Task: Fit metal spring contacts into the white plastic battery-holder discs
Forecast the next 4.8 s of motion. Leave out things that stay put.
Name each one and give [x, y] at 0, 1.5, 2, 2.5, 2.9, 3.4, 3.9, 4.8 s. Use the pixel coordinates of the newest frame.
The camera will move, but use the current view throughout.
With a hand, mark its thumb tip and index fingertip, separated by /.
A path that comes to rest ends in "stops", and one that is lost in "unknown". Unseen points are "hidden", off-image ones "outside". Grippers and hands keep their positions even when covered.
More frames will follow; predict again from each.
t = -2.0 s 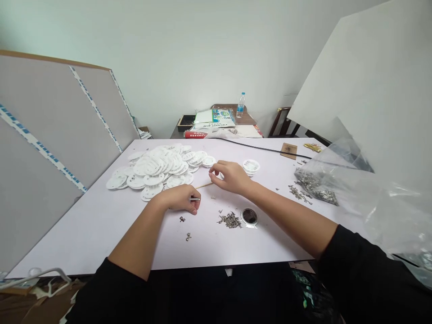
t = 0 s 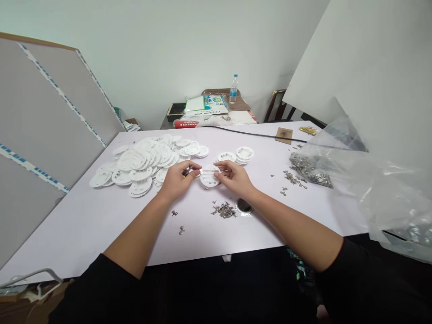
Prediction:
white plastic battery-holder disc: [210, 176] [212, 176] [212, 174] [211, 177] [216, 182] [219, 182] [216, 186] [217, 188]
small yellow and black screwdriver: [187, 171] [191, 175] [190, 174] [193, 178] [195, 179] [196, 180] [198, 182] [200, 187]
left hand: [200, 171]/[199, 169] [205, 175]/[200, 175] [206, 173]/[200, 169] [207, 177]/[203, 171] [211, 181]/[206, 177] [210, 183]/[208, 178] [207, 186]/[206, 181] [208, 188]/[210, 188]
right hand: [215, 174]/[214, 166] [219, 168]/[211, 163] [219, 167]/[212, 162] [215, 174]/[209, 165] [211, 203]/[208, 167] [211, 196]/[209, 165] [208, 196]/[204, 173] [216, 200]/[213, 185]

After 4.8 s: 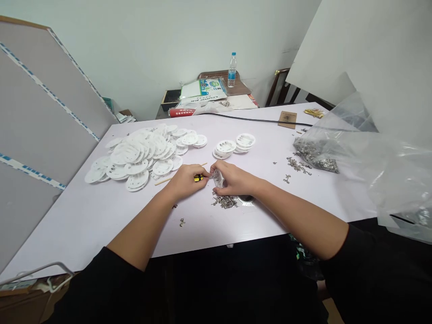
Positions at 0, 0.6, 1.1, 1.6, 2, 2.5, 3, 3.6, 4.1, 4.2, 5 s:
white plastic battery-holder disc: [217, 178] [218, 179] [217, 179] [218, 179] [218, 180] [217, 180] [219, 170] [215, 169] [214, 167] [215, 168] [225, 160]
small yellow and black screwdriver: [199, 178] [200, 177] [200, 178] [203, 178] [201, 179] [203, 181] [197, 170] [194, 175] [197, 175] [198, 176] [202, 187]
left hand: [208, 179]/[210, 179] [207, 180]/[209, 180] [207, 181]/[209, 181] [207, 180]/[208, 184] [207, 182]/[207, 184] [206, 183]/[209, 186] [207, 172]/[210, 169] [211, 178]/[210, 173] [209, 173]/[204, 173] [208, 173]/[204, 170] [211, 197]/[214, 191]
right hand: [216, 191]/[212, 175] [217, 190]/[214, 176] [217, 190]/[213, 176] [215, 191]/[213, 177] [216, 191]/[214, 176] [215, 191]/[213, 177] [212, 185]/[212, 163] [214, 164]/[205, 169] [210, 166]/[210, 169] [210, 165]/[212, 169] [212, 170]/[220, 156]

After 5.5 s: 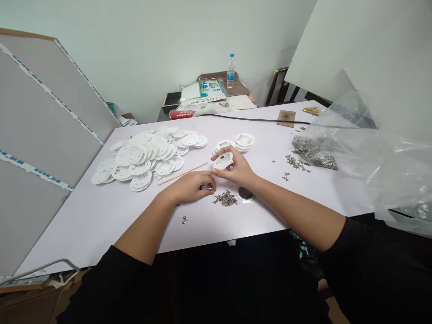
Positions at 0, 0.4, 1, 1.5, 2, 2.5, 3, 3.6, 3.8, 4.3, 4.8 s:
white plastic battery-holder disc: [223, 161] [224, 162] [220, 171] [219, 172] [218, 173] [219, 174] [217, 178] [218, 179] [218, 179] [222, 163] [218, 167]
small yellow and black screwdriver: [206, 187] [202, 177] [195, 174] [198, 175] [197, 175] [198, 175] [199, 174] [203, 183] [204, 183] [196, 174] [196, 176]
left hand: [213, 191]/[214, 192] [211, 181]/[210, 180] [211, 178]/[209, 177] [214, 179]/[210, 177] [213, 178]/[210, 176] [214, 178]/[210, 176] [207, 176]/[209, 178] [208, 186]/[210, 187] [208, 187]/[208, 189] [210, 174]/[210, 170] [212, 179]/[208, 175]
right hand: [211, 173]/[218, 157] [213, 173]/[219, 157] [212, 187]/[211, 165] [210, 187]/[211, 165] [210, 186]/[210, 166] [211, 188]/[210, 167] [214, 189]/[212, 175] [214, 190]/[215, 177] [215, 190]/[215, 177] [212, 169]/[221, 162] [212, 165]/[214, 166]

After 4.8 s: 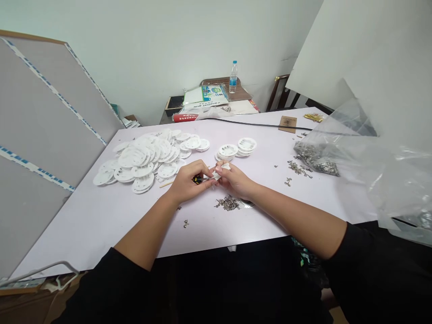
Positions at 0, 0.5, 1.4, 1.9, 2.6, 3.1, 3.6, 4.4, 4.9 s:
white plastic battery-holder disc: [221, 171] [218, 173] [236, 173] [243, 167] hidden hidden hidden [249, 164] [249, 164]
white plastic battery-holder disc: [228, 149] [228, 149] [228, 149] [228, 149] [228, 149] [228, 149] [228, 149] [221, 167] [220, 166]
small yellow and black screwdriver: [198, 179] [203, 183] [194, 172] [195, 173] [170, 157] [139, 155] [120, 149] [174, 190] [187, 177]
left hand: [214, 183]/[210, 178] [213, 181]/[205, 183] [205, 173]/[202, 171] [203, 172]/[200, 175] [174, 157]/[172, 154] [150, 156]/[142, 157] [131, 147]/[126, 149] [182, 208]/[181, 201] [194, 186]/[191, 187]
right hand: [215, 169]/[217, 170] [212, 170]/[216, 173] [228, 186]/[236, 171] [238, 176]/[248, 171] [224, 172]/[236, 173] [224, 169]/[233, 173] [225, 169]/[232, 172] [225, 168]/[222, 169] [223, 166]/[218, 163]

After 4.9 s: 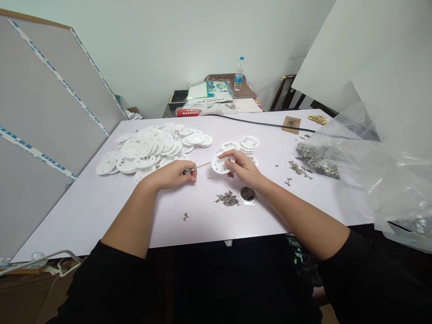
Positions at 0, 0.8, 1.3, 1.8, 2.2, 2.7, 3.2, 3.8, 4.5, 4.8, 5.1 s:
white plastic battery-holder disc: [221, 162] [218, 171] [218, 167] [217, 168] [217, 170] [218, 171] [220, 170] [223, 176] [221, 180] stops
small yellow and black screwdriver: [188, 171] [195, 163] [195, 164] [196, 165] [197, 166] [197, 166] [197, 165] [199, 172] [205, 181] [210, 181] [208, 178]
left hand: [195, 180]/[192, 181] [211, 164]/[207, 163] [210, 165]/[206, 162] [211, 167]/[206, 165] [212, 169]/[206, 168] [210, 169]/[207, 169] [214, 167]/[209, 162] [210, 174]/[212, 171] [211, 183]/[210, 186] stops
right hand: [225, 162]/[220, 159] [219, 174]/[215, 160] [221, 169]/[218, 164] [218, 170]/[214, 164] [218, 173]/[213, 166] [219, 169]/[213, 168] [222, 164]/[214, 165] [217, 188]/[216, 170] [218, 190]/[217, 175] stops

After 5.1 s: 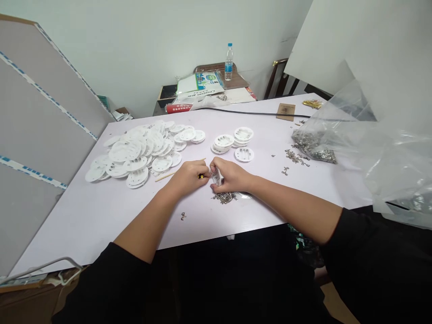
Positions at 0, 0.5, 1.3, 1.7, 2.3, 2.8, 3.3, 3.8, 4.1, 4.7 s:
white plastic battery-holder disc: [217, 176] [216, 176] [216, 176] [222, 163] [218, 165] [214, 167] [229, 152] [227, 153] [226, 153] [223, 156]
small yellow and black screwdriver: [203, 176] [202, 175] [204, 175] [198, 172] [197, 175] [202, 175] [203, 184] [206, 187] [206, 183] [195, 167]
left hand: [206, 177]/[205, 181] [204, 177]/[206, 180] [205, 176]/[204, 180] [208, 170]/[212, 165] [209, 175]/[204, 176] [209, 172]/[203, 169] [213, 190]/[215, 190] [215, 194]/[218, 196] [213, 190]/[214, 189] [206, 170]/[206, 171]
right hand: [213, 186]/[213, 172] [213, 186]/[213, 172] [213, 187]/[214, 173] [213, 176]/[220, 160] [212, 171]/[218, 164] [215, 162]/[218, 163] [217, 155]/[225, 148] [214, 157]/[222, 148] [214, 158]/[222, 148] [212, 163]/[219, 152]

